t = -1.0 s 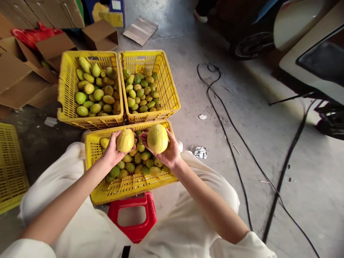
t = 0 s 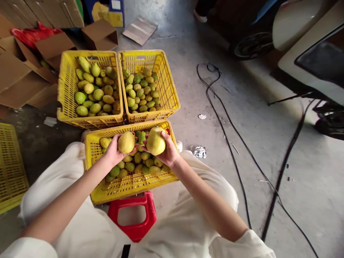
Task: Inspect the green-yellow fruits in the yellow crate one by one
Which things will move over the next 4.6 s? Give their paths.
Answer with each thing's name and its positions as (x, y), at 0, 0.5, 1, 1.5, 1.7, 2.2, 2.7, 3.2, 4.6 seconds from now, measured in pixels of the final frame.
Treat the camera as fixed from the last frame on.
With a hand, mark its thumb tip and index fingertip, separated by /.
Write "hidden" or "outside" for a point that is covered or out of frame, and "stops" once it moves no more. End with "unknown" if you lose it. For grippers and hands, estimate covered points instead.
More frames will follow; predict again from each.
large yellow-green fruit: (156, 141) (157, 139) (159, 135) (152, 138) (152, 140) (153, 138) (155, 142) (160, 138) (154, 134)
left hand: (125, 133)/(132, 131) (125, 132)/(126, 131) (124, 132)/(130, 132) (125, 132)/(126, 130) (123, 131)/(130, 130) (131, 137)/(133, 132) (125, 132)/(132, 132) (121, 131)/(124, 130) (128, 133)/(125, 130)
right hand: (160, 129)/(151, 132) (161, 128)/(151, 131) (165, 125)/(152, 126) (156, 127)/(147, 130) (155, 131)/(150, 130) (158, 125)/(149, 129) (158, 126)/(150, 132) (162, 126)/(154, 128) (159, 133)/(154, 125)

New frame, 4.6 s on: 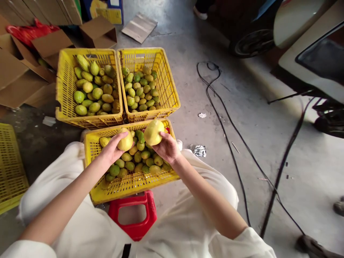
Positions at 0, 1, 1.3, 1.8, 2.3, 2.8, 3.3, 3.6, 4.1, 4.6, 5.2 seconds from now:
large yellow-green fruit: (154, 133) (158, 137) (155, 135) (156, 139) (158, 137) (155, 134) (156, 136) (160, 137) (152, 133) (153, 133) (156, 137)
left hand: (128, 132)/(125, 130) (125, 133)/(127, 133) (123, 132)/(129, 134) (129, 134)/(130, 132) (122, 130)/(128, 129) (126, 130)/(126, 128) (120, 129)/(127, 127) (123, 128)/(125, 128) (122, 127)/(127, 127) (125, 128)/(129, 128) (125, 132)/(132, 130)
right hand: (160, 132)/(154, 124) (163, 127)/(154, 128) (163, 125)/(152, 125) (160, 127)/(154, 128) (161, 128)/(153, 129) (163, 127)/(153, 126) (164, 127)/(152, 126) (164, 125)/(154, 127) stops

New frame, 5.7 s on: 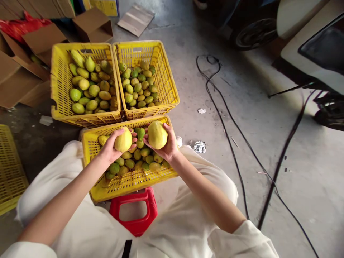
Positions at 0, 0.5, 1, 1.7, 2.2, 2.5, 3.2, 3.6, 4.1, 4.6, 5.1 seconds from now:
large yellow-green fruit: (157, 135) (156, 132) (153, 132) (152, 133) (155, 134) (153, 133) (152, 133) (154, 133) (151, 130) (150, 133) (152, 135)
right hand: (161, 122)/(151, 125) (162, 121)/(153, 123) (160, 123)/(152, 124) (159, 123)/(150, 123) (158, 122)/(151, 125) (159, 123)/(150, 123) (158, 125)/(149, 123) (157, 123)/(150, 125) (156, 126)/(149, 124) (155, 123)/(146, 125) (153, 126)/(147, 127)

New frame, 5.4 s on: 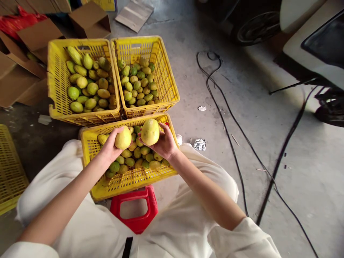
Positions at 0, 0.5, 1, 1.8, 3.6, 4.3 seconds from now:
large yellow-green fruit: (150, 132) (151, 135) (154, 133) (150, 133) (86, 75) (86, 75)
left hand: (124, 127)/(124, 127) (126, 130)/(129, 132) (121, 126)/(123, 128) (122, 127)/(122, 127) unknown
right hand: (157, 120)/(147, 124) (151, 125)/(147, 125) (154, 124)/(149, 124) (150, 125)/(147, 126) (177, 139)/(179, 134) (183, 132)/(186, 129)

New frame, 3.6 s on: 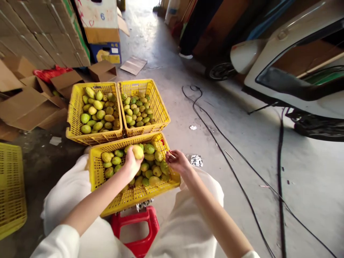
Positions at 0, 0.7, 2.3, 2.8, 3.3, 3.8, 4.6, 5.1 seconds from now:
light green oblong fruit: hidden (141, 148) (145, 149) (117, 147) (112, 148) (113, 148) (126, 148) (128, 147)
right hand: (171, 152)/(172, 147) (174, 146)/(176, 143) (193, 138)/(196, 134) (153, 152)/(151, 151) (148, 154)/(149, 145) (146, 149)/(149, 138) (155, 142)/(147, 145) (156, 138)/(148, 140)

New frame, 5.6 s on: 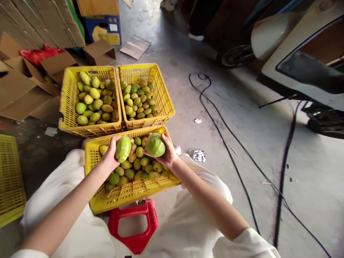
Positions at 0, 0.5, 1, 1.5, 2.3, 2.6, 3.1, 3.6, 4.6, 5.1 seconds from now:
left hand: (121, 136)/(129, 134) (124, 137)/(127, 136) (126, 135)/(130, 137) (124, 136)/(132, 136) (125, 137)/(131, 139) (123, 139)/(132, 139) (130, 141)/(131, 139) (127, 138)/(130, 137) (125, 134)/(127, 135) (124, 133)/(126, 134)

